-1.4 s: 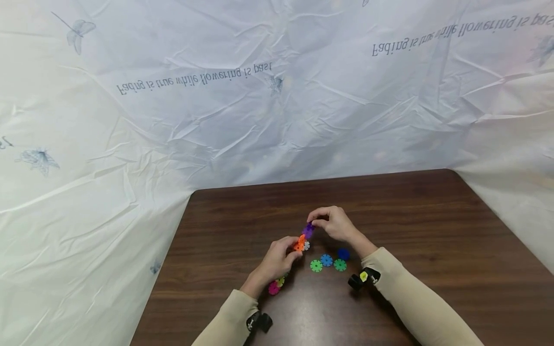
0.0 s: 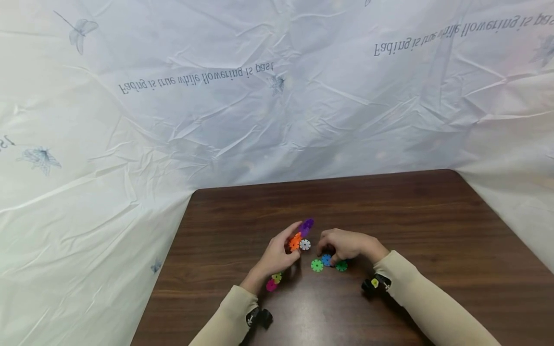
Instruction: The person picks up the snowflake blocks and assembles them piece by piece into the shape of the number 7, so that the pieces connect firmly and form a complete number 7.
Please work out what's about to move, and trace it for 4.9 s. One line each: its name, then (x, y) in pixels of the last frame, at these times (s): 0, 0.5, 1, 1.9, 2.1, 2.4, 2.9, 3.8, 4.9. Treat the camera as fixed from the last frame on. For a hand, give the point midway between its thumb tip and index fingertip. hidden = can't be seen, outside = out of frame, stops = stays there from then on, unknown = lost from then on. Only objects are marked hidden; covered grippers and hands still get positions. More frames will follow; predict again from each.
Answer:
multicolored snowflake block chain: (291, 253) (289, 258) (287, 260) (287, 264) (287, 265) (288, 266) (288, 267) (286, 270) (282, 264)
light blue snowflake block: (326, 259) (327, 259) (320, 239) (317, 229) (315, 228) (313, 225) (311, 226) (310, 230) (305, 225)
right hand: (327, 263) (328, 260) (322, 238) (319, 227) (318, 226) (317, 224) (314, 224) (312, 228) (309, 220)

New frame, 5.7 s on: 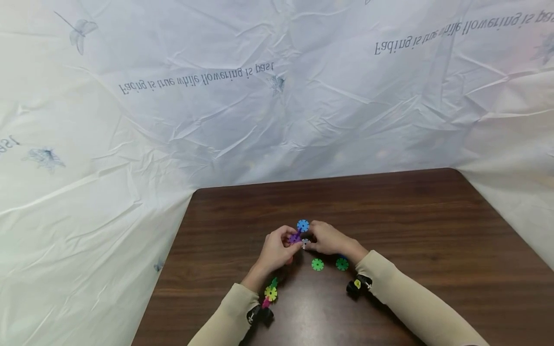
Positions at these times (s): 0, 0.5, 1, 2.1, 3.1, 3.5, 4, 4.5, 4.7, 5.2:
multicolored snowflake block chain: (284, 266) (284, 266) (283, 266) (280, 281) (281, 278) (282, 277) (287, 274) (292, 273) stops
light blue snowflake block: (303, 226) (302, 226) (301, 224) hidden (299, 250) (300, 241) (301, 237) (299, 231) stops
white snowflake block: (306, 244) (307, 244) (309, 240) (313, 235) (314, 235) (315, 234) (314, 234) (309, 231) stops
left hand: (302, 242) (302, 242) (300, 239) (303, 243) (302, 253) (302, 245) (302, 237) (299, 230) stops
right hand: (306, 244) (304, 246) (308, 240) (313, 235) (315, 235) (315, 233) (316, 234) (312, 232) stops

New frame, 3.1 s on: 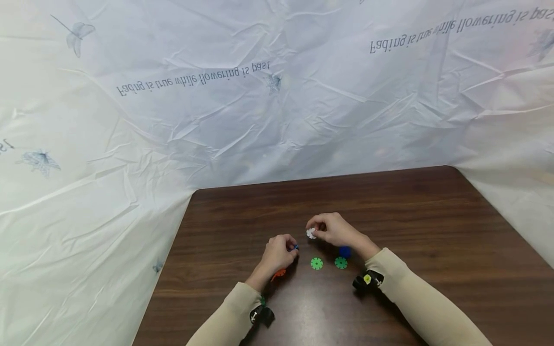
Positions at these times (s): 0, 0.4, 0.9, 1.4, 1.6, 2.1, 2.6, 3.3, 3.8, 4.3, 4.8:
multicolored snowflake block chain: (278, 276) (279, 275) (284, 272) (289, 270) stops
light blue snowflake block: (296, 248) (297, 239) (298, 235) (296, 229) stops
left hand: (299, 251) (299, 243) (299, 235) (296, 228) stops

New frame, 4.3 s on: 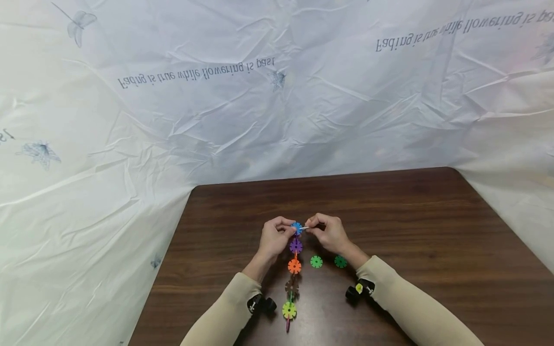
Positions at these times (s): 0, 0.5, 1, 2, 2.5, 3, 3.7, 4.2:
dark blue snowflake block: (346, 253) (346, 253) (346, 253) (346, 253) (346, 253) (345, 250) (341, 246) (332, 237)
right hand: (310, 230) (310, 230) (317, 229) (334, 240) (338, 245) (344, 253) (343, 246) (334, 236)

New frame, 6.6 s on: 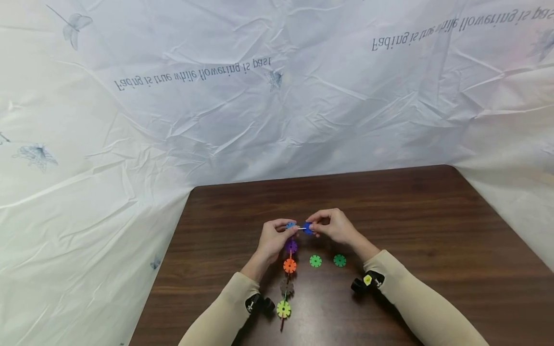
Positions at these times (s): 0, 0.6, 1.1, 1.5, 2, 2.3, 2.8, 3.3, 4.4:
right hand: (311, 227) (311, 226) (312, 226) (316, 226) (318, 232) (317, 245) (315, 260) (315, 264) (317, 256)

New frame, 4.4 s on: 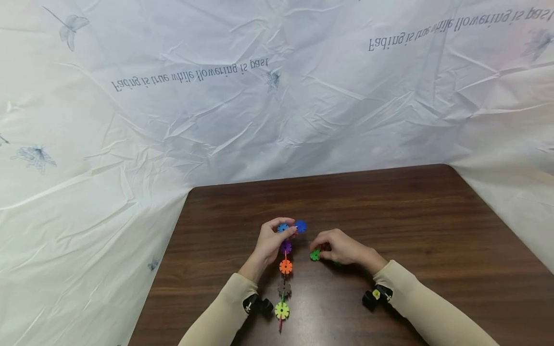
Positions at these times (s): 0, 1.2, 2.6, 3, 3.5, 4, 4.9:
light green snowflake block: (315, 256) (311, 230) (310, 227) stops
right hand: (315, 255) (316, 232) (317, 230) (314, 232) (313, 232) (313, 231) (327, 244)

